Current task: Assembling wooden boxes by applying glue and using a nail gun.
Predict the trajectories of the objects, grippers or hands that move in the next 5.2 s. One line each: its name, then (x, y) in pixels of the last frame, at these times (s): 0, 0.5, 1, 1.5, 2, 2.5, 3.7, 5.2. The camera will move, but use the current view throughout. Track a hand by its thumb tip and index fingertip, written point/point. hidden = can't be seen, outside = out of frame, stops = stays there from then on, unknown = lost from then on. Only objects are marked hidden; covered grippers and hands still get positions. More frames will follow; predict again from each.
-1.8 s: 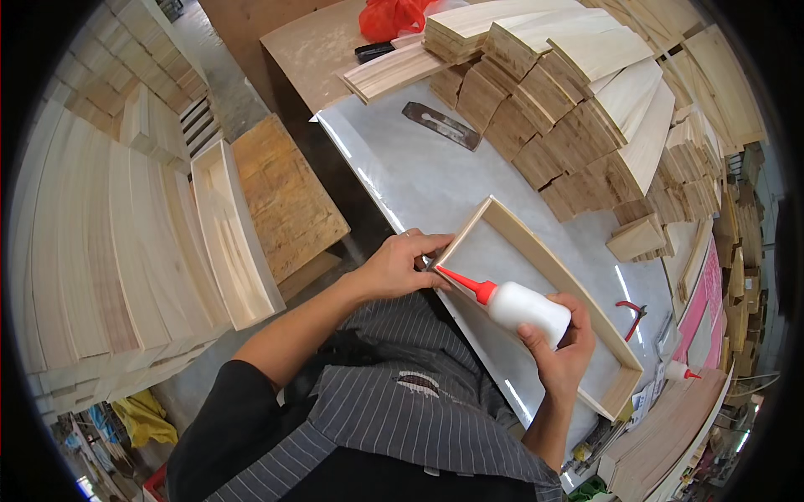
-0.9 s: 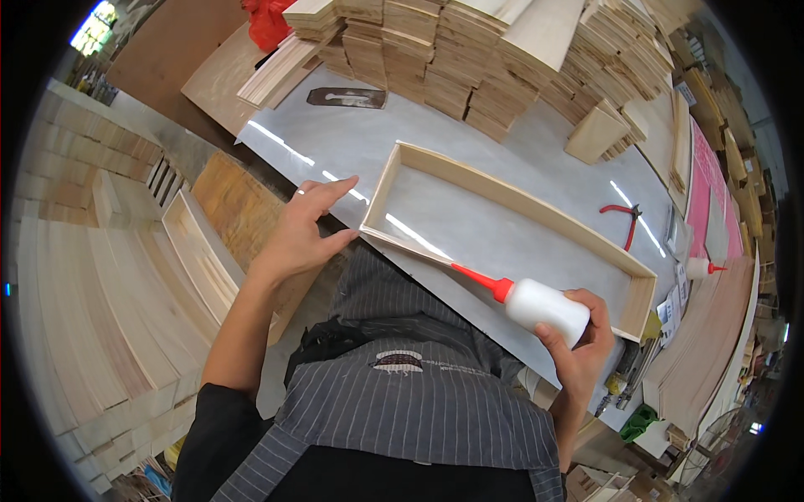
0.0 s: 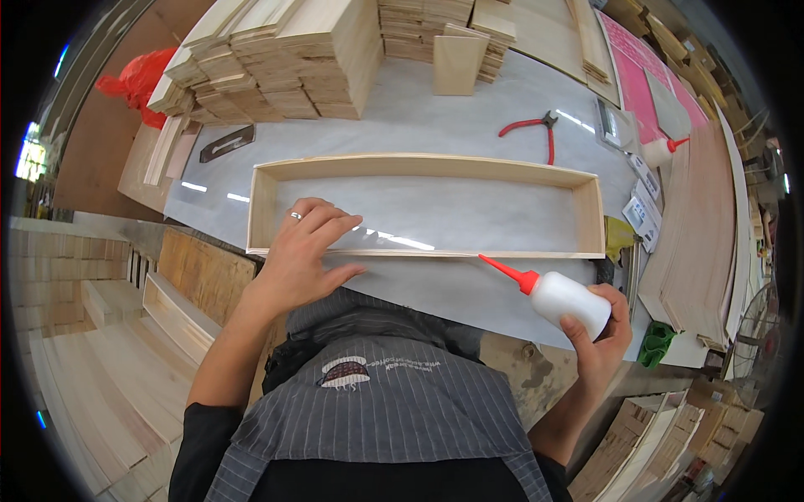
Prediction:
white glue bottle with red nozzle: (564, 300) (604, 306) (629, 312) (624, 254) (613, 244) (612, 279) (642, 272) (584, 164)
rectangular wooden box frame: (427, 207) (446, 210) (449, 209) (406, 194) (401, 196) (403, 196) (388, 189) (467, 177)
left hand: (355, 270)/(358, 222) (375, 270)/(383, 229) (377, 263)/(381, 246) (314, 241)/(315, 233) (315, 242)/(316, 235) (315, 241)/(315, 233) (337, 241)/(332, 219) (440, 162)/(489, 54)
right hand: (562, 320)/(593, 291) (605, 319)/(629, 300) (630, 324)/(650, 311) (627, 267)/(646, 255) (614, 253)/(636, 243) (611, 290)/(634, 280) (654, 291)/(645, 256) (726, 274)/(760, 271)

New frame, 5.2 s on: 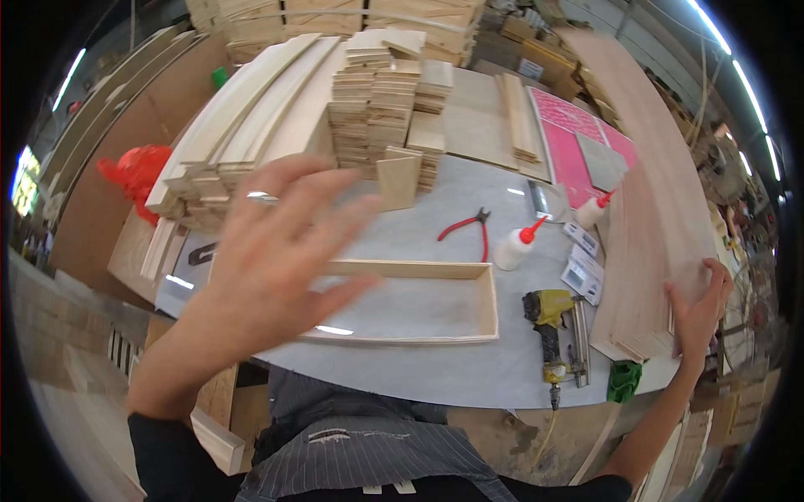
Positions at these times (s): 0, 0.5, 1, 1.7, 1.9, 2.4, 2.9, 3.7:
rectangular wooden box frame: (389, 301) (389, 301) (448, 300) (486, 351) (486, 352) (479, 352) (479, 316) (478, 312)
thin pinkish plywood panel: (653, 163) (239, 310) (273, 317) (370, 310) (374, 308) (391, 313) (402, 312) (403, 308)
left hand: (357, 289)/(373, 215) (390, 400)/(418, 320) (333, 367)/(356, 293) (377, 364)/(415, 297) (379, 364)/(417, 295) (373, 362)/(411, 296) (394, 368)/(437, 292) (414, 365)/(448, 296)
right hand: (664, 287)/(700, 264) (402, 404)/(420, 360) (483, 346)/(495, 316) (447, 374)/(475, 339) (447, 371)/(472, 340) (445, 369)/(467, 337) stops

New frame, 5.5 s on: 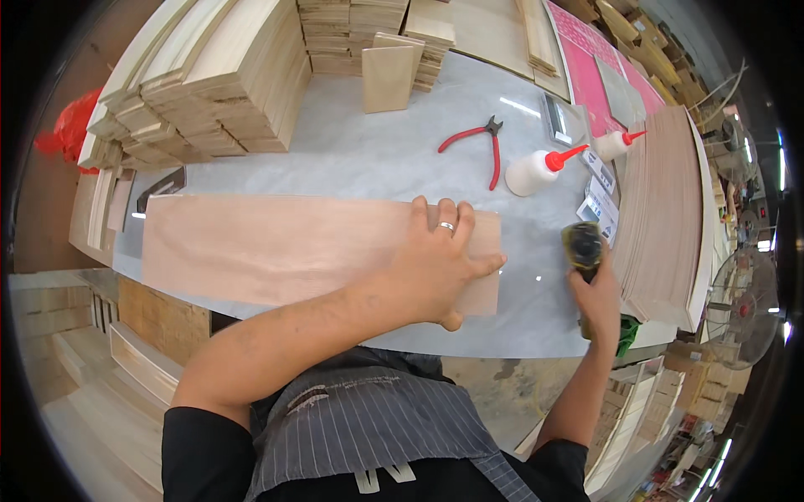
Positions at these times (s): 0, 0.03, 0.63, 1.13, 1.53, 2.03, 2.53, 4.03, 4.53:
rectangular wooden box frame: hidden hidden hidden hidden hidden (256, 275) (266, 256) (373, 277) (336, 275)
thin pinkish plywood panel: (320, 251) (322, 252) (318, 247) (322, 249) (326, 250) (297, 220) (311, 209) (311, 215) (299, 224)
yellow pneumatic nail gun: (584, 257) (589, 257) (567, 249) (578, 290) (565, 318) (583, 323) (549, 279) (516, 291) (491, 281)
left hand: (448, 309)/(498, 256) (448, 311)/(498, 257) (453, 310)/(499, 256) (453, 310)/(499, 256) (453, 311)/(503, 258) (484, 294)/(489, 249) (461, 283)/(502, 215) (412, 272)/(458, 204) (302, 257)/(276, 171)
right hand: (573, 269)/(594, 242) (578, 269)/(597, 247) (557, 274)/(571, 246) (566, 319)/(582, 291) (555, 341)/(569, 316) (557, 348)/(571, 312) (554, 345)/(569, 296) (510, 321)/(521, 295) (484, 320)/(499, 281)

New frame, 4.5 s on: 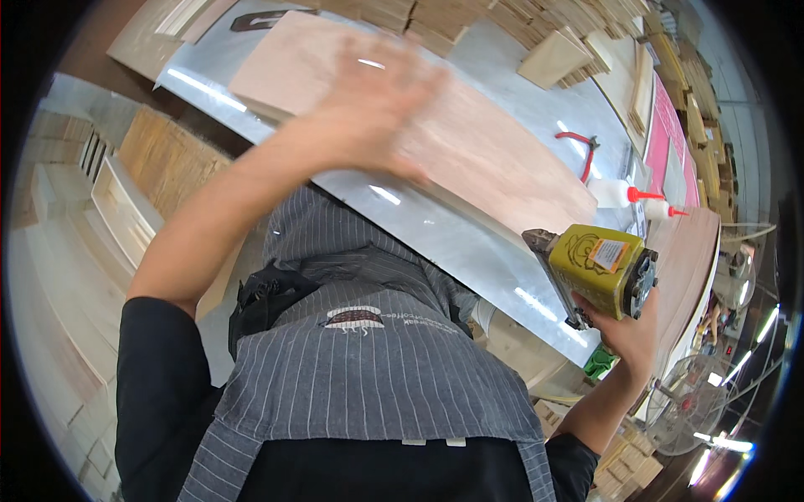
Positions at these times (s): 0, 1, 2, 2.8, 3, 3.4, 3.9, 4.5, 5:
rectangular wooden box frame: (446, 201) (429, 211) (384, 189) (350, 176) (345, 177) (346, 177) (337, 203) (329, 205) (331, 196)
thin pinkish plywood panel: (433, 132) (405, 117) (376, 111) (371, 119) (365, 117) (364, 129) (344, 155) (344, 144) (347, 135)
yellow pneumatic nail gun: (595, 272) (594, 254) (506, 151) (368, 52) (336, 46) (330, 53) (373, 45) outside outside
left hand: (407, 165)/(446, 68) (306, 119)/(238, 50) (308, 122)/(244, 64) (263, 97)/(267, 88) (267, 98)/(270, 91) (268, 99)/(270, 96) (295, 146)/(271, 156) (301, 155)/(289, 185) (296, 157)/(280, 190)
right hand: (576, 302)/(594, 275) (575, 285)/(589, 246) (497, 203)/(509, 147) (350, 108)/(380, 58) (320, 96)/(352, 55) (320, 108)/(337, 52) (361, 112)/(383, 57) (396, 33)/(410, 11) (423, 14)/outside

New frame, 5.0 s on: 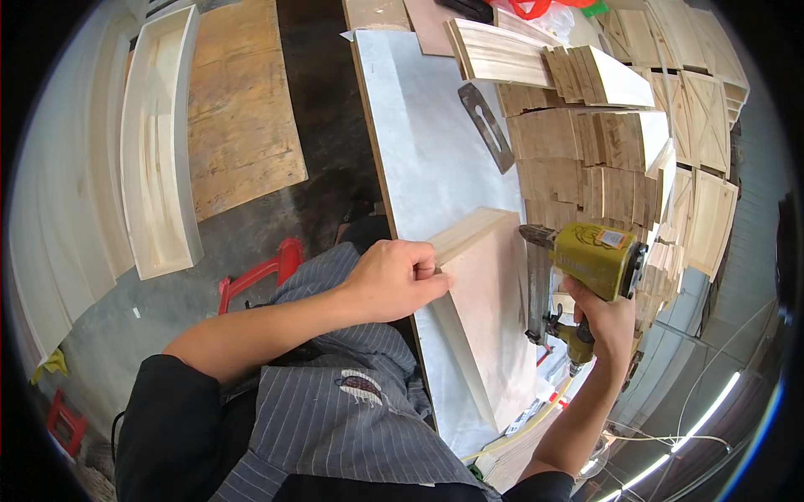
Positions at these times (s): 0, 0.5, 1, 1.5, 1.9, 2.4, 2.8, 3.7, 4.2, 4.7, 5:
thin pinkish plywood panel: (496, 314) (497, 309) (497, 310) (492, 321) (483, 314) (485, 311) (485, 317) (481, 310) (487, 326) (488, 331) (502, 334)
yellow pneumatic nail gun: (588, 266) (584, 281) (580, 283) (573, 327) (564, 340) (566, 336) (563, 366) (554, 388) (544, 405) (542, 414) (504, 426)
left hand: (447, 284)/(414, 288) (442, 280)/(407, 282) (440, 281)/(403, 281) (511, 279)/(524, 251) (510, 287)/(516, 269) (510, 284)/(513, 269) (503, 298)/(510, 275) (484, 371)/(517, 337) (484, 367)/(517, 335) (470, 368)/(519, 336) (470, 365)/(529, 345)
right hand: (568, 282)/(579, 272) (562, 296)/(574, 278) (562, 298)/(574, 277) (557, 343)/(569, 329) (549, 352)/(560, 341) (552, 351)/(564, 336) (548, 378)/(561, 367) (541, 397)/(551, 390) (533, 410)/(539, 408) (530, 417)/(534, 417) (495, 424)/(505, 422)

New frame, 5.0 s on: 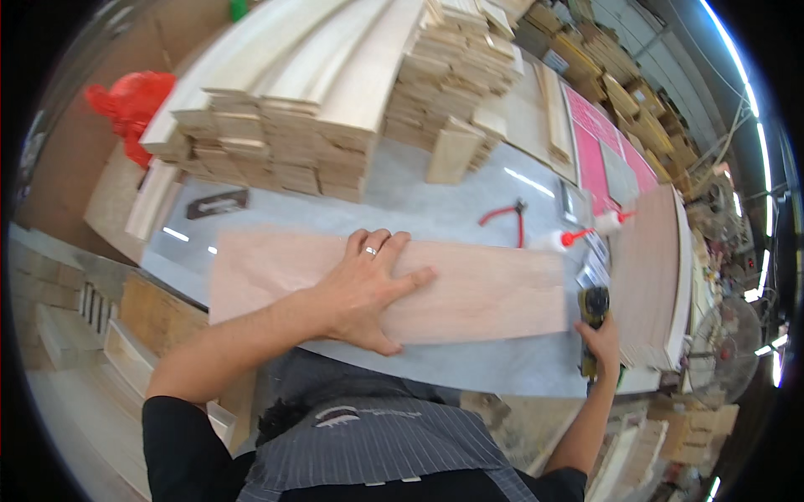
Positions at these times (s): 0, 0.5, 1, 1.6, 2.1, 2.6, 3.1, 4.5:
rectangular wooden box frame: hidden (171, 242) (164, 293) (192, 330) (185, 342) hidden hidden hidden
thin pinkish plywood panel: (396, 286) (164, 240) (162, 297) (193, 329) (185, 342) hidden hidden hidden
yellow pneumatic nail gun: (593, 316) (564, 315) hidden hidden hidden (565, 328) (580, 339) (534, 336)
long open wooden box: (136, 361) (136, 361) (136, 361) (136, 361) (162, 391) (167, 370) (175, 364) (175, 364)
left hand: (389, 342)/(425, 265) (86, 280)/(112, 214) (111, 327)/(121, 285) (198, 362)/(194, 365) (203, 374)/(184, 377) (163, 345)/(144, 351) (436, 348)/(431, 314) (497, 377)/(495, 324)
right hand: (579, 325)/(593, 311) (544, 324)/(574, 301) (267, 385)/(244, 326) (293, 371)/(276, 338) (351, 376)/(341, 352) (559, 339)/(591, 320) (574, 344)/(577, 340) (542, 338)/(533, 346)

